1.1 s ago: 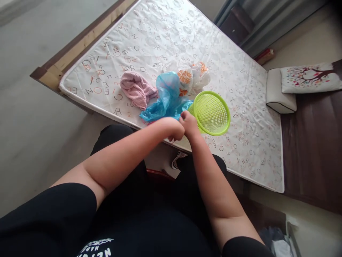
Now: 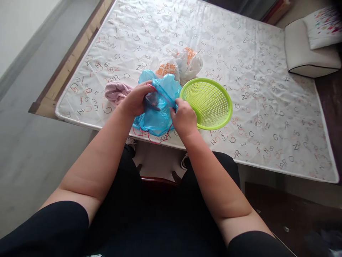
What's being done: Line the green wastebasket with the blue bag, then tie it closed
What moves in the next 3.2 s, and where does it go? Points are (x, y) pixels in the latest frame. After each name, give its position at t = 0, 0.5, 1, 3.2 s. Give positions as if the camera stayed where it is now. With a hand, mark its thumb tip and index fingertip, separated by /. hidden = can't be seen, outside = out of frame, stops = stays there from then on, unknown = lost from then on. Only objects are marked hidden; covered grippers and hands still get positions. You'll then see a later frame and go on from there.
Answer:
blue drawstring bag: (159, 109) (165, 101) (161, 99) (203, 107)
left hand: (159, 89)/(159, 88) (150, 83)/(144, 82) (136, 73)/(136, 77) unknown
right hand: (171, 108)/(173, 105) (203, 85)/(201, 89) (180, 102)/(189, 104) (238, 94)/(235, 84)

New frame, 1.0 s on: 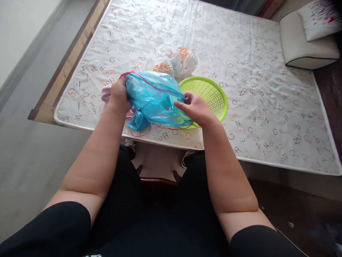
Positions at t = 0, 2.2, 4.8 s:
blue drawstring bag: (155, 100) (198, 106) (197, 110)
right hand: (174, 101)/(183, 103) (231, 91)/(228, 81) (232, 105)/(231, 107)

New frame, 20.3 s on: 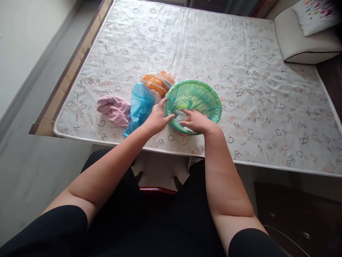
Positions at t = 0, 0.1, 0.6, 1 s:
left hand: (173, 116)/(168, 98) (173, 116)/(168, 98) (163, 109)/(165, 113) (159, 107)/(161, 110)

